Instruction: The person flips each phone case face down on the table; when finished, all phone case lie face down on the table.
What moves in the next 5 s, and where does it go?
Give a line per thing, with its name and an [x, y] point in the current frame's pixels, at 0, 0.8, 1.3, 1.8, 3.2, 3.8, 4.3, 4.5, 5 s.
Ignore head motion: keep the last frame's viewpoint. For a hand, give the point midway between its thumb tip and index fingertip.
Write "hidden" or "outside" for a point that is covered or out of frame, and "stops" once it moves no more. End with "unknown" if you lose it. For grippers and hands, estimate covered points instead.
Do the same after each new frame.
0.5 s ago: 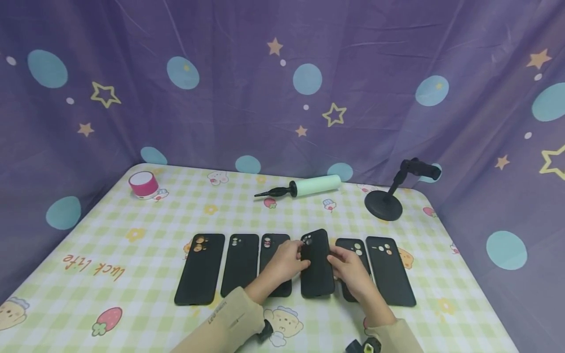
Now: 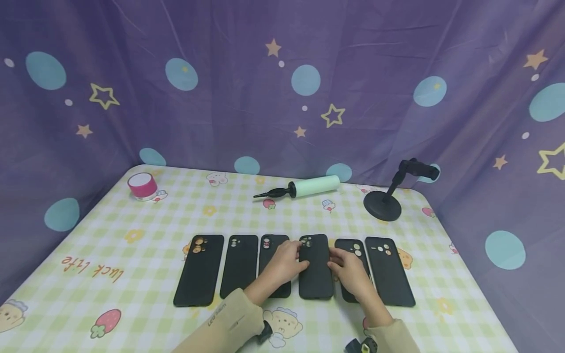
left hand: [299, 253] [298, 253] [298, 249] [317, 242] [337, 259] [332, 255] [331, 252] [333, 251] [338, 248]
right hand: [321, 256] [320, 256] [322, 253] [338, 244] [355, 252] [352, 251] [347, 251] [345, 252] [342, 245]

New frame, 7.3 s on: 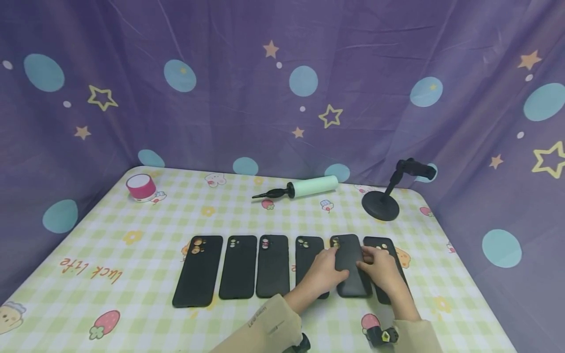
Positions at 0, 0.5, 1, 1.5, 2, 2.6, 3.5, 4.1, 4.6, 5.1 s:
left hand: [336, 260] [335, 260] [335, 259] [352, 253] [368, 261] [375, 268] [375, 267] [377, 265] [372, 258] [373, 256]
right hand: [353, 255] [353, 256] [354, 255] [379, 245] [393, 253] [394, 260] [393, 259] [393, 258] [387, 256] [385, 253]

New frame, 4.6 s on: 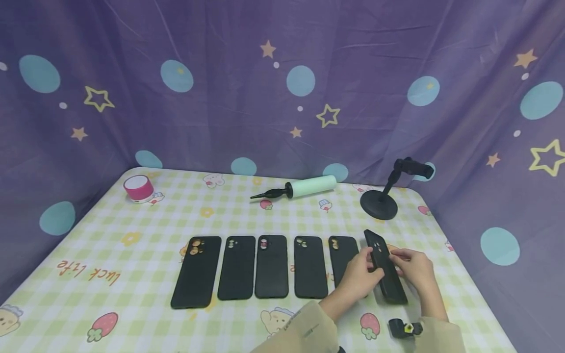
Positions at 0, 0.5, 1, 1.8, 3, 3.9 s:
left hand: [371, 257] [372, 255] [372, 254] [377, 257] [376, 269] [378, 270]
right hand: [386, 255] [383, 252] [380, 248] [377, 247] [384, 242] [391, 255]

